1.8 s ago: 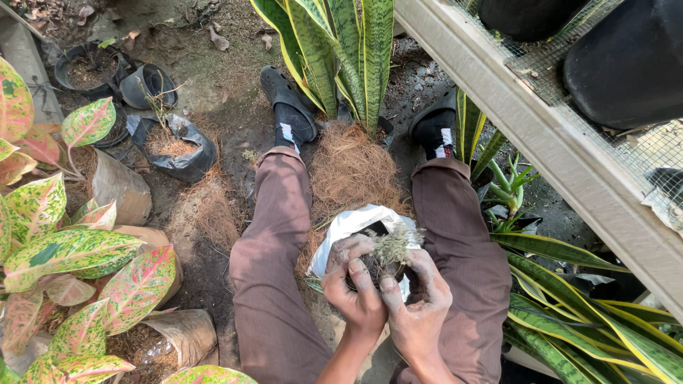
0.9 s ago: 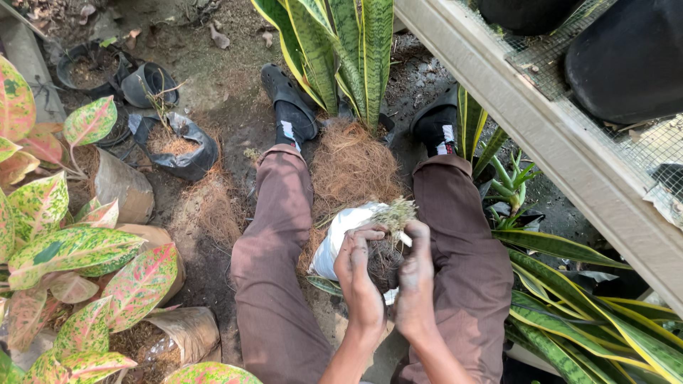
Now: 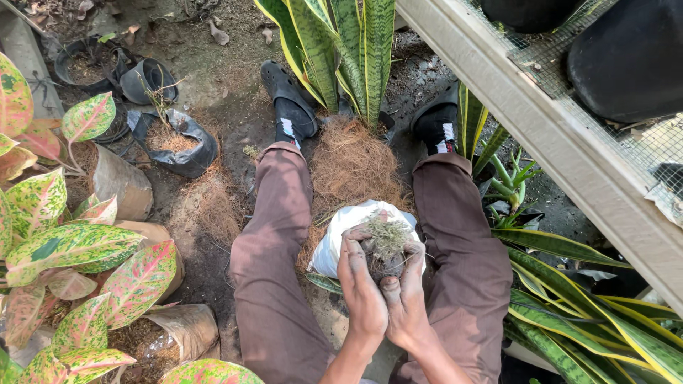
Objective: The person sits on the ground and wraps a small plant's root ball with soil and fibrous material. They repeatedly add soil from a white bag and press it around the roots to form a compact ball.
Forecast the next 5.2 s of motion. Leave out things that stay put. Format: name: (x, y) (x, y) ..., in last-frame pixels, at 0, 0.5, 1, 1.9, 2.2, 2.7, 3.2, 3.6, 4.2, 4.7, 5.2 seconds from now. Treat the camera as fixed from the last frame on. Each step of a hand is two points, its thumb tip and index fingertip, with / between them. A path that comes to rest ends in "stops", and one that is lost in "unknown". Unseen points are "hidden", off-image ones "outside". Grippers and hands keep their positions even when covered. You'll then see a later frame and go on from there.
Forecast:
small plant with soil root ball: (385, 260) (385, 264) (384, 263) (383, 261) (382, 260) (375, 270) (373, 270) (376, 270) (383, 264) (378, 275) (368, 266)
left hand: (352, 243)/(373, 229) (352, 248)/(370, 231) (356, 249)/(375, 239) (359, 243)/(377, 234) (349, 249)/(378, 224) (350, 253)/(368, 248) (385, 258)/(386, 259) (386, 260)/(386, 258) (365, 267)/(369, 233) (343, 252)/(379, 239) (334, 245)/(363, 244)
right hand: (388, 275)/(404, 237) (393, 281)/(401, 239) (391, 280)/(388, 254) (404, 268)/(390, 243) (415, 250)/(390, 229) (373, 281)/(388, 255) (397, 274)/(396, 257) (399, 269)/(398, 258) (418, 266)/(410, 237) (404, 239)/(381, 212) (365, 284)/(373, 230)

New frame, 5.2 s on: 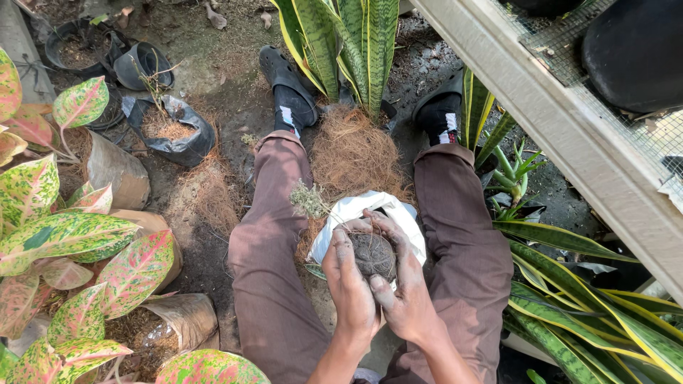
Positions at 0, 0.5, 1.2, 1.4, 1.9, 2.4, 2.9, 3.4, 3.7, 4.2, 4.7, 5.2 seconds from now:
left hand: (338, 236)/(367, 235) (350, 247)/(379, 241) (363, 253)/(381, 236) (351, 241)/(375, 229) (341, 231)/(371, 220) (341, 226)/(366, 211) (362, 233)/(367, 208) (387, 237)/(375, 231) (368, 232)/(371, 224) (375, 236)/(373, 229) (380, 246)/(374, 236) (359, 230)/(362, 222)
right hand: (370, 275)/(377, 221) (381, 264)/(380, 227) (382, 256)/(375, 227) (395, 266)/(386, 219) (369, 279)/(379, 221) (381, 267)/(392, 211) (380, 271)/(393, 226) (384, 269)/(384, 218) (374, 270)/(381, 218) (390, 265)/(380, 223) (384, 256)/(378, 227) (377, 273)/(373, 217)

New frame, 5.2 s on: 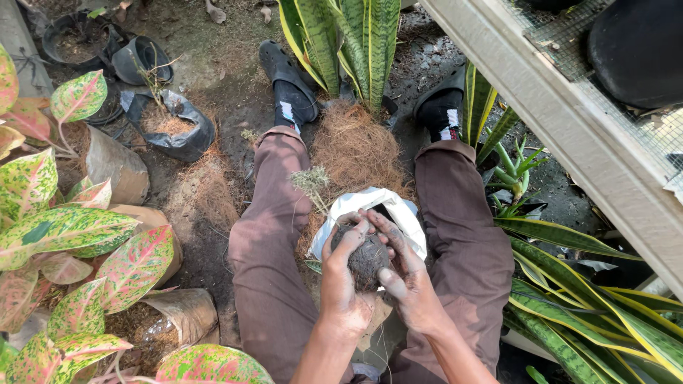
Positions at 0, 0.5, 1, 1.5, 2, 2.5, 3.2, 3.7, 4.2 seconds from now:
small plant with soil root ball: (363, 259) (368, 261) (357, 252) (356, 248) (330, 246) (331, 248) (349, 253) stops
left hand: (360, 227)/(363, 220) (359, 228)/(364, 219) (327, 216)/(342, 224) (328, 221)/(346, 220) (308, 219)/(315, 217) (310, 224)/(315, 220) (326, 228)/(336, 224) stops
right hand: (378, 270)/(374, 215) (368, 287)/(378, 224) (366, 286)/(393, 245) (370, 275)/(383, 253) (375, 236)/(373, 228) (371, 249)/(373, 232) (377, 243)/(383, 246) (375, 244)/(382, 237) (380, 246)/(380, 247)

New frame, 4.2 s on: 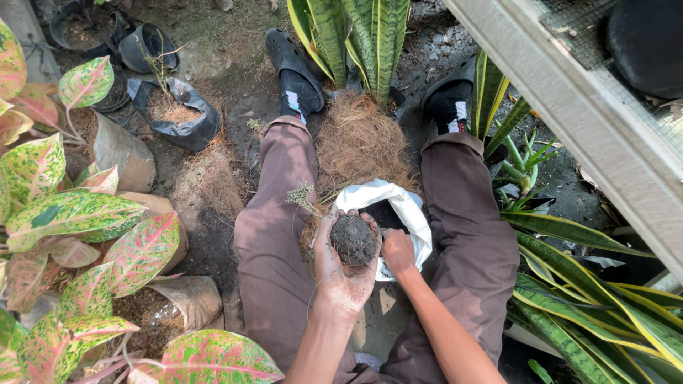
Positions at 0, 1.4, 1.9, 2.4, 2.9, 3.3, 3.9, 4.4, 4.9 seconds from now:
small plant with soil root ball: (353, 239) (366, 234) (368, 232) (368, 233) (378, 238) (374, 236) (366, 239) (385, 244) (413, 247)
left hand: (330, 214)/(342, 213) (347, 208)/(362, 210) (351, 206)/(362, 212) (349, 206)/(363, 210) (367, 209)/(376, 214) (357, 209)/(369, 212) (350, 215)/(350, 214) (369, 216)/(389, 221) (425, 236)/(425, 223)
right hand: (385, 238)/(385, 239) (389, 257)/(393, 241) (398, 266)/(384, 240) (396, 255)/(387, 236) (400, 256)/(400, 244) (393, 253)/(399, 239) (383, 253)/(391, 240) (408, 200)/(378, 199) (438, 191)/(404, 196)

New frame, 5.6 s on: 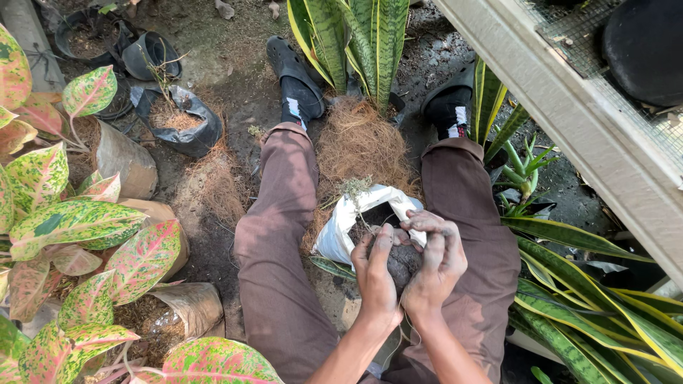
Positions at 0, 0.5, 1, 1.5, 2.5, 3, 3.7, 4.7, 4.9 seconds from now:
small plant with soil root ball: (401, 267) (388, 260) (387, 254) (383, 249) (418, 279) (417, 277) (385, 248) (398, 247) (396, 250)
left hand: (385, 230)/(396, 235) (371, 226)/(384, 240) (374, 218)/(385, 228) (367, 211)/(379, 224) (391, 233)/(410, 262) (413, 243)/(430, 265) (347, 215)/(369, 230) (372, 231)/(383, 211) (372, 230)/(388, 208)
right hand: (438, 229)/(419, 226) (434, 217)/(402, 210) (397, 247)/(394, 210) (403, 247)/(391, 210) (458, 296)/(436, 241) (446, 217)/(394, 211) (417, 272)/(409, 218) (418, 259)/(409, 212) (422, 254)/(409, 209)

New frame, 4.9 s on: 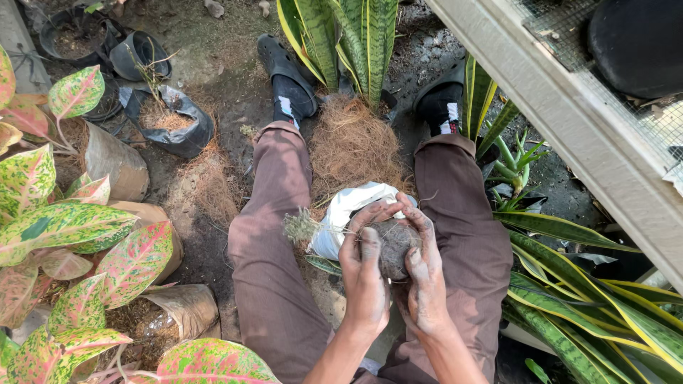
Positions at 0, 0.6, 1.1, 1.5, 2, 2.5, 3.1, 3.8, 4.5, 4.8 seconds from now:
small plant with soil root ball: (392, 247) (383, 254) (384, 255) (384, 256) (382, 253) (377, 249) (379, 247) (400, 253) (388, 262) (382, 257)
left hand: (368, 228)/(384, 206) (337, 229)/(369, 225) (358, 222)/(376, 225) (358, 223)/(376, 224) (343, 223)/(372, 221) (368, 227)/(369, 213) (348, 223)/(370, 219) (347, 241)/(365, 209) (368, 244)/(384, 230) (353, 233)/(379, 231)
right hand: (418, 251)/(405, 207) (414, 284)/(390, 219) (393, 284)/(393, 254) (390, 286)/(394, 259) (395, 259)/(400, 253) (390, 278)/(399, 249) (389, 274)/(408, 238) (424, 265)/(413, 231) (395, 241)/(381, 221) (410, 224)/(387, 206)

